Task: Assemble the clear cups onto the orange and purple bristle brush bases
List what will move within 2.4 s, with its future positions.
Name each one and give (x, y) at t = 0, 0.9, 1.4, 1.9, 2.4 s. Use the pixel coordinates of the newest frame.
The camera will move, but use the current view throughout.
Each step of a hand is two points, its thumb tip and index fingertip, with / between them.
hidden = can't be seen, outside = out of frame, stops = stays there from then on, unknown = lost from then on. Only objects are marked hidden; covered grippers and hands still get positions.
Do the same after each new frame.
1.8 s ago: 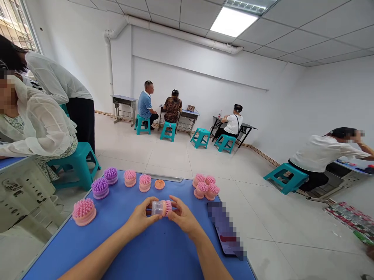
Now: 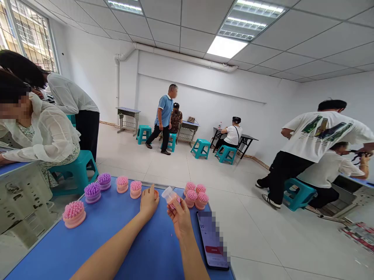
pink bristle brush with clear cup: (171, 198) (159, 209) (159, 211) (160, 212) (157, 213)
left hand: (156, 196)/(155, 185) (151, 221)/(150, 201) (153, 226)/(153, 203) (153, 226)/(154, 204) (151, 220)/(155, 216)
right hand: (174, 199)/(175, 197) (163, 213)/(163, 201) (162, 215)/(161, 203) (160, 215)/(159, 204) (156, 221)/(157, 208)

